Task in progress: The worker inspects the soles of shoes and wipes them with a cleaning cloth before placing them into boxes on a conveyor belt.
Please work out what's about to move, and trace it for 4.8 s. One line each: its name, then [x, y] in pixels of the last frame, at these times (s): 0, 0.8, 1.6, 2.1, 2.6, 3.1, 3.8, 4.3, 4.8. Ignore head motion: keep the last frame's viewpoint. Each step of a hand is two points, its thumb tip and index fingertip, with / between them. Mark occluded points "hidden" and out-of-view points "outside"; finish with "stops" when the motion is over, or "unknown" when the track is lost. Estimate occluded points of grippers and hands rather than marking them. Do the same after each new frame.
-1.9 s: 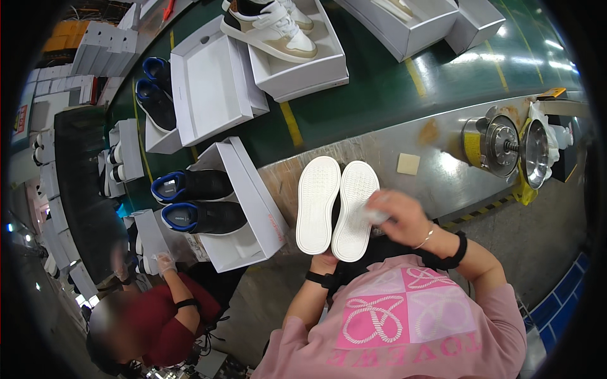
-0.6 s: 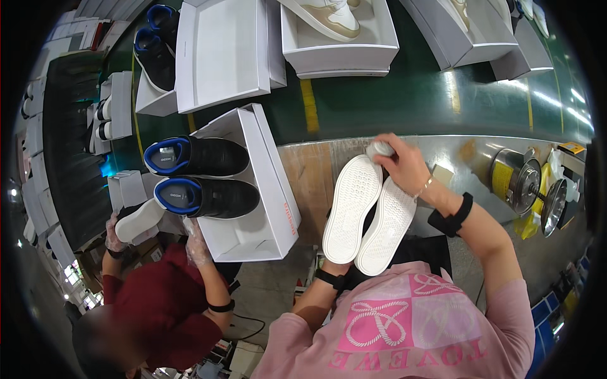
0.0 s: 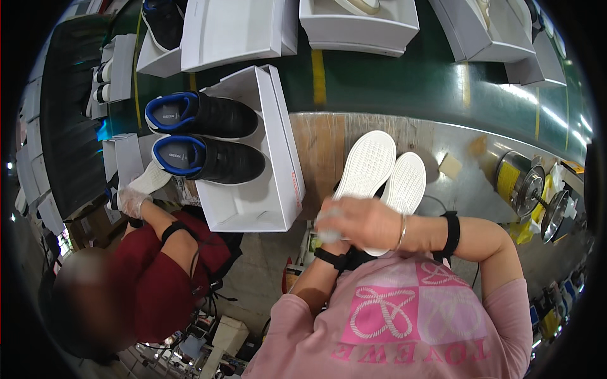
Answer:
white cleaning cloth: [329, 230] [359, 244] [372, 249] [418, 190] [402, 137] [433, 127] [414, 128] [416, 123] [446, 139]
pair of black sneakers with white soles: [382, 186] [372, 186] [366, 183] [352, 183] [352, 185] [334, 153] [184, 23] [169, 24] [169, 24]
pair of white and tan sneakers: [358, 6] [358, 6] [358, 6] [358, 6] [358, 6] [358, 6] [358, 6] outside outside
left hand: [339, 190]/[354, 174] [344, 188]/[359, 174] [335, 190]/[355, 181] [323, 199]/[336, 190] [318, 194]/[335, 183] [291, 166]/[293, 136] [162, 24]/[163, 8] outside [172, 20]/[145, 0]
right hand: [345, 223]/[325, 218] [383, 234]/[362, 230] [387, 249]/[373, 247] [414, 196]/[416, 185] [400, 156]/[397, 137] [426, 133]/[431, 118] [406, 134]/[412, 119] [411, 127]/[417, 113] [439, 142]/[448, 128]

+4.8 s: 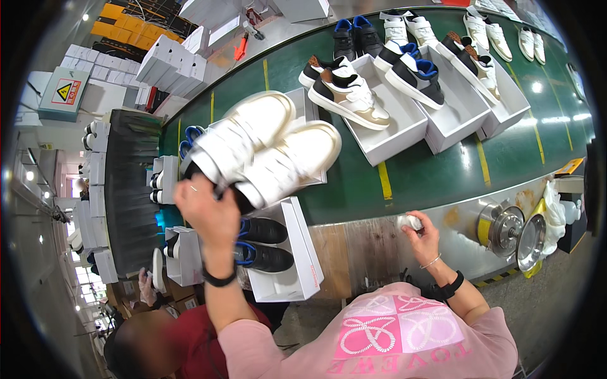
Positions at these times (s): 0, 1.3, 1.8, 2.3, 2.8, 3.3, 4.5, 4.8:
white cleaning cloth: [410, 223] [535, 229] [413, 272] [390, 261] [394, 232] [411, 289] [387, 290] [417, 262]
pair of white and tan sneakers: [261, 152] [364, 241] [369, 262] [378, 268] [377, 267] [376, 266] [384, 263] [387, 261]
metal dispenser plunger dish: [531, 243] [531, 227] [541, 227] stops
left hand: [229, 190]/[217, 183] [353, 257]/[360, 244] [362, 270]/[367, 258] [359, 279]/[364, 268] [361, 279]/[368, 269] [363, 280]/[371, 271] [367, 275]/[376, 264] [364, 270]/[376, 263]
right hand: [405, 227]/[410, 214] [533, 232]/[541, 222] [414, 278]/[413, 268] [394, 265]/[385, 259] [398, 240]/[393, 231] [414, 290]/[409, 285] [393, 298]/[380, 293] [419, 265]/[415, 260]

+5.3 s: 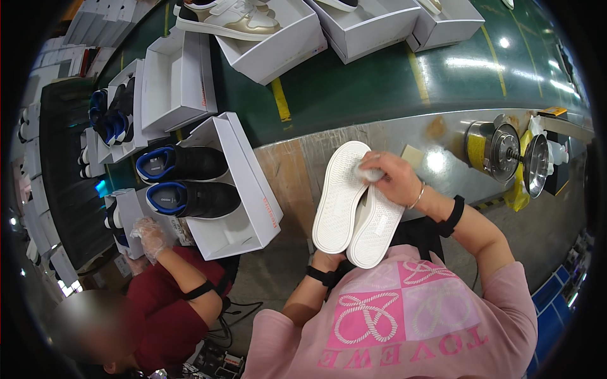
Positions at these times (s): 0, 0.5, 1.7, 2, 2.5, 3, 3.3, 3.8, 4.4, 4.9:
white cleaning cloth: [369, 172] [359, 134] [332, 194] [342, 147] [313, 200] [330, 244] [365, 156] [371, 144] [366, 188] [309, 207]
left hand: [336, 211]/[346, 194] [355, 208]/[352, 188] [354, 219]/[349, 195] [357, 212]/[349, 185] [349, 206]/[346, 180] [351, 213]/[347, 190] [347, 203]/[346, 186] [336, 208]/[341, 196] [350, 211]/[348, 193] [341, 208]/[344, 191]
right hand: [373, 177]/[364, 166] [359, 146]/[356, 133] [348, 205]/[334, 199] [343, 163]/[333, 148] [331, 198]/[311, 193] [344, 229]/[326, 232] [367, 166]/[355, 151] [372, 159]/[368, 140] [370, 198]/[361, 185] [322, 220]/[300, 214]

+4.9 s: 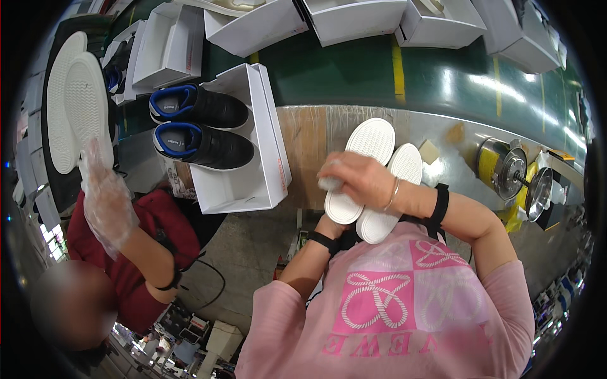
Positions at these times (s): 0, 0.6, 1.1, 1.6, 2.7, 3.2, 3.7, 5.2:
white cleaning cloth: [330, 181] [348, 235] [365, 187] [370, 130] [419, 122] [396, 130] [392, 107] [442, 129]
pair of white and tan sneakers: [374, 180] [361, 180] [337, 174] [333, 175] [285, 135] hidden [103, 49] [103, 53]
left hand: [357, 188]/[360, 171] [340, 175]/[354, 167] [320, 182]/[338, 172] [318, 183]/[332, 169] [286, 153]/[284, 128] [81, 90]/[79, 94] [107, 76]/[107, 67] outside
right hand: [340, 197]/[322, 186] [370, 233]/[353, 232] [359, 190]/[358, 175] [370, 140]/[372, 123] [411, 128]/[417, 117] [388, 136]/[394, 123] [387, 113]/[393, 100] [435, 130]/[445, 124]

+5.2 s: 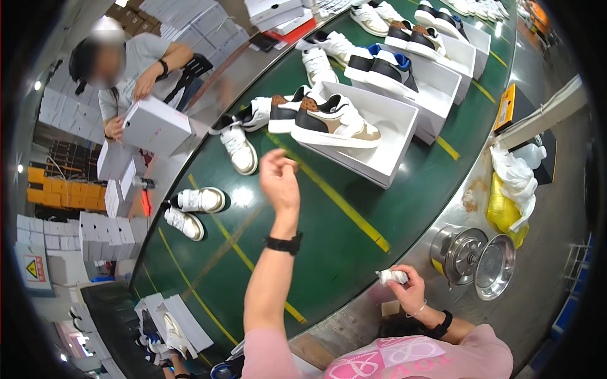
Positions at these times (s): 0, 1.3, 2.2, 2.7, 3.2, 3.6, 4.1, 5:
white cleaning cloth: [392, 277] [503, 271] [496, 242] [497, 245] [357, 363] [351, 355] [348, 331] [377, 357]
pair of white and tan sneakers: [327, 118] [321, 322] [334, 326] [329, 336] hidden hidden hidden hidden
metal dispenser plunger dish: [494, 267] [494, 266] [490, 242] [492, 251] [489, 269] stops
left hand: [303, 165]/[283, 146] [353, 346]/[336, 348] [349, 343]/[325, 328] [328, 353]/[318, 335] unknown
right hand: [387, 283]/[392, 270] [496, 274]/[509, 268] [491, 248]/[496, 235] [494, 249]/[499, 237] [368, 365]/[352, 369] [363, 354]/[347, 361] [355, 331]/[342, 330] [384, 356]/[371, 361]

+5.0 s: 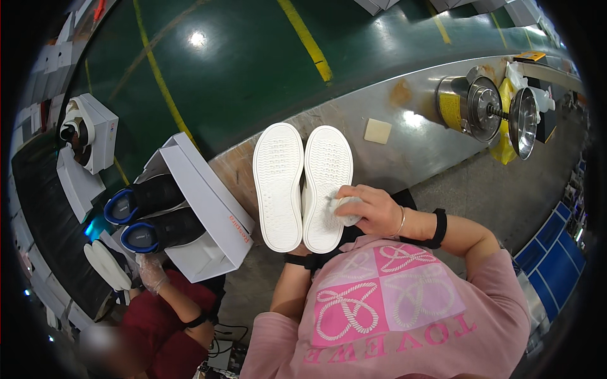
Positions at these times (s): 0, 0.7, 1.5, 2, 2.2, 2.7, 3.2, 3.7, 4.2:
white cleaning cloth: [346, 208] [338, 141] [318, 181] [325, 151] [307, 248] [319, 202] [299, 157] [275, 229] [275, 239]
right hand: [353, 212]/[339, 210] [343, 148]/[332, 134] [331, 196]/[309, 193] [333, 169]/[314, 162] [325, 239]/[305, 244] [329, 207]/[316, 204] [308, 167]/[291, 157] [296, 216]/[269, 220] [291, 230]/[265, 235]

